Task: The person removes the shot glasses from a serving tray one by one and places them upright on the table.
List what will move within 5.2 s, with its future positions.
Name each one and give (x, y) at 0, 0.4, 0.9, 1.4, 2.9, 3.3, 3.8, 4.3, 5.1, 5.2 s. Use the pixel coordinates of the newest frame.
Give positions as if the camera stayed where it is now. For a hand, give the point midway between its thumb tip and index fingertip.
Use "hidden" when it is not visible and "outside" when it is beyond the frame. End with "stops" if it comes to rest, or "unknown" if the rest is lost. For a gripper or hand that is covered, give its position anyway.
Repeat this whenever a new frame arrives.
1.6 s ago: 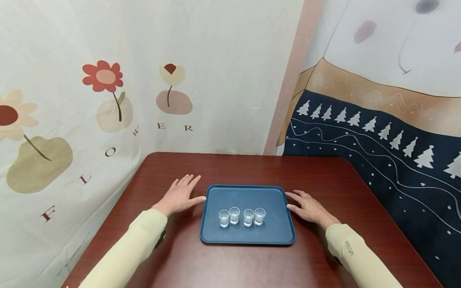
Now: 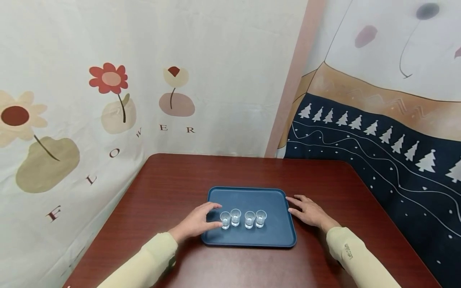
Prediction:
clear shot glass: (225, 220) (226, 220) (226, 220) (222, 212) (193, 177) (194, 179) stops
left hand: (216, 217) (219, 219) (220, 220) (216, 211) (186, 176) (187, 179) (186, 179) (184, 176) (193, 167) (195, 168)

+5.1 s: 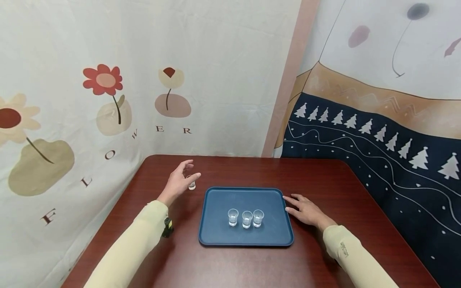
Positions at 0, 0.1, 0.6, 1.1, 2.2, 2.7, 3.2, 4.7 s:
clear shot glass: (233, 218) (233, 218) (233, 218) (233, 218) (233, 218) (233, 218) (230, 213) (189, 193)
left hand: (190, 168) (192, 168) (202, 177) (212, 190) (227, 216) (228, 219) (224, 212) (183, 192)

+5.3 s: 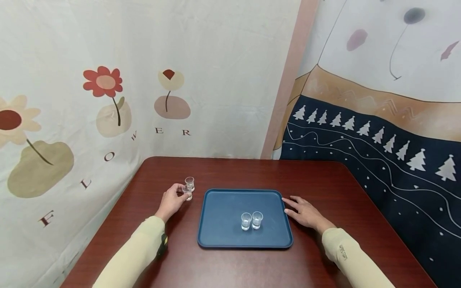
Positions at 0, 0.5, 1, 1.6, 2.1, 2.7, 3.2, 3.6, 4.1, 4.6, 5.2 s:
left hand: (180, 192) (179, 191) (179, 188) (184, 180) (199, 183) (213, 192) (225, 203) (233, 211) (239, 219) (240, 221) (234, 217)

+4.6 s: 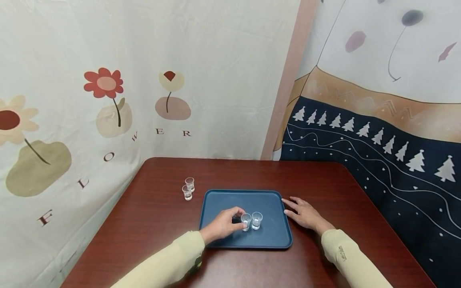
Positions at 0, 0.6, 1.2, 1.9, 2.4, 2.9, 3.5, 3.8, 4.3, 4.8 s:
clear shot glass: (246, 222) (240, 218) (224, 205) (203, 202) (191, 202) (183, 201) stops
left hand: (240, 222) (234, 218) (218, 205) (197, 202) (184, 201) (176, 200) (176, 199) (174, 195) (185, 187) (212, 193)

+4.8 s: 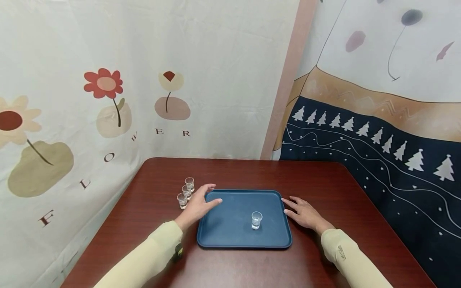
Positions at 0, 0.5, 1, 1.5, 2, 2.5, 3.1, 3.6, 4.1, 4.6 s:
clear shot glass: (256, 220) (256, 220) (256, 220) (257, 220) (256, 220) (239, 211) (215, 205) (199, 207) (185, 209) (180, 211)
left hand: (212, 193) (233, 205) (247, 214) (253, 221) (251, 220) (235, 212) (210, 205) (194, 207) (179, 209) (174, 209)

